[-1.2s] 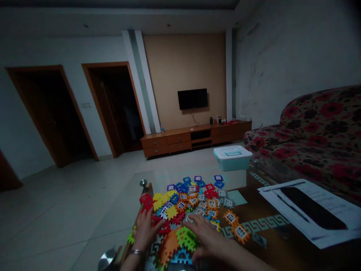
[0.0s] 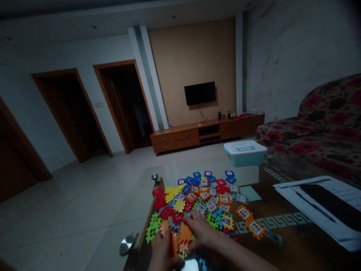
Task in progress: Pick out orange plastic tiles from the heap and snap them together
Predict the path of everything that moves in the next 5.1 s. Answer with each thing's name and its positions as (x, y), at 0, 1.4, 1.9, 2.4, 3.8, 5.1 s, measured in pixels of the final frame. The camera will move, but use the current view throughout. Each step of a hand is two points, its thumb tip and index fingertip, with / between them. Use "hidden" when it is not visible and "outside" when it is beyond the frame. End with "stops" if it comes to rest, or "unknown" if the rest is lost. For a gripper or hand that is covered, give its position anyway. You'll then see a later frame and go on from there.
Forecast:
heap of colorful plastic tiles: (195, 211) (193, 209) (196, 210) (196, 212) (196, 210) (195, 203)
left hand: (177, 266)/(169, 233) (172, 197)/(167, 192) (175, 224)/(168, 217) (198, 262)/(200, 236) (196, 237)/(202, 231) (217, 226)/(215, 205)
right hand: (188, 261)/(182, 223) (201, 186)/(201, 175) (236, 213)/(231, 206) (228, 269)/(216, 237) (222, 241)/(220, 230) (224, 176)/(223, 175)

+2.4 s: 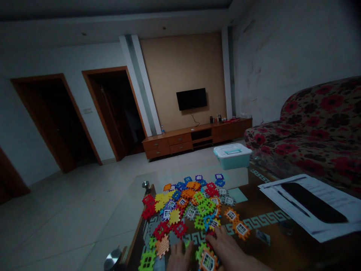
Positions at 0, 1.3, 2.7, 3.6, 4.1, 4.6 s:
heap of colorful plastic tiles: (186, 218) (186, 217) (184, 210) (179, 211) (182, 214) (177, 220)
left hand: outside/(190, 244) (185, 245)/(192, 238) (206, 231)/(204, 210) (203, 242)/(204, 222) (182, 248)/(187, 228) (166, 254)/(166, 232)
right hand: outside/(206, 243) (211, 247)/(209, 236) (213, 180)/(212, 179) (192, 191)/(192, 191) (221, 195)/(221, 193) (200, 207)/(201, 203)

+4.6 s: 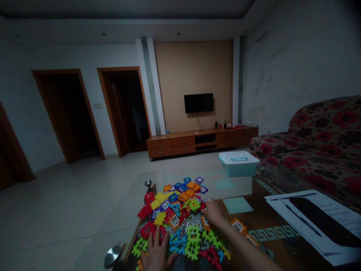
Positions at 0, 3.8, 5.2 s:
heap of colorful plastic tiles: (179, 222) (151, 231) (158, 224)
left hand: (167, 255)/(168, 233) (194, 266)/(202, 253) (204, 249)/(209, 231)

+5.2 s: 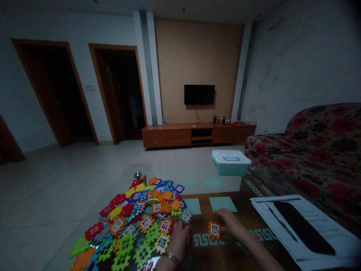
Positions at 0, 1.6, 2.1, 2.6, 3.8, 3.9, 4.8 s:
orange tile with white window: (214, 229) (216, 230) (215, 229) (220, 208) (222, 208) (222, 208) hidden
orange tile with white window: hidden hidden hidden (233, 246) (233, 246) (228, 234) (220, 206)
orange tile with white window: (166, 225) hidden (188, 216) (208, 214) (213, 210) stops
left hand: (184, 247)/(191, 230) (166, 226)/(166, 221) (181, 228)/(184, 218) (202, 221)/(207, 212) (201, 221)/(202, 216) (196, 222)/(200, 220) (148, 223)/(154, 216)

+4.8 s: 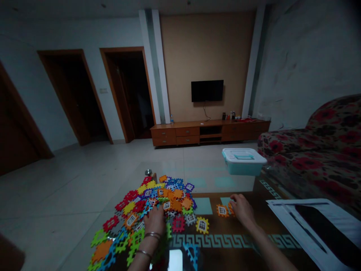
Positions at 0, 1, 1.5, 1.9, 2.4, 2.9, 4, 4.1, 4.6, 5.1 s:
orange tile with white window: (167, 205) (164, 208) (175, 205) (242, 204) (235, 202) (233, 207) (235, 211) stops
orange tile with white window: (131, 220) (131, 220) (131, 220) (131, 220) (131, 220) (131, 220) (134, 223) (135, 224) (194, 212) (210, 218)
left hand: (160, 220)/(164, 213) (160, 227)/(165, 208) (164, 202)/(163, 189) (219, 215)/(222, 195) (225, 215)/(227, 198) (217, 221)/(212, 195) (140, 248)/(145, 244) (144, 255)/(149, 243) (136, 232)/(142, 223) (154, 204)/(151, 201)
right hand: (233, 201)/(230, 200) (165, 215)/(165, 206) (177, 213)/(178, 200) (248, 212)/(240, 201) (241, 211)/(233, 201) (236, 209)/(229, 197) (133, 229)/(132, 222) (138, 227)/(134, 218) (191, 213)/(190, 213) (210, 214)/(205, 220)

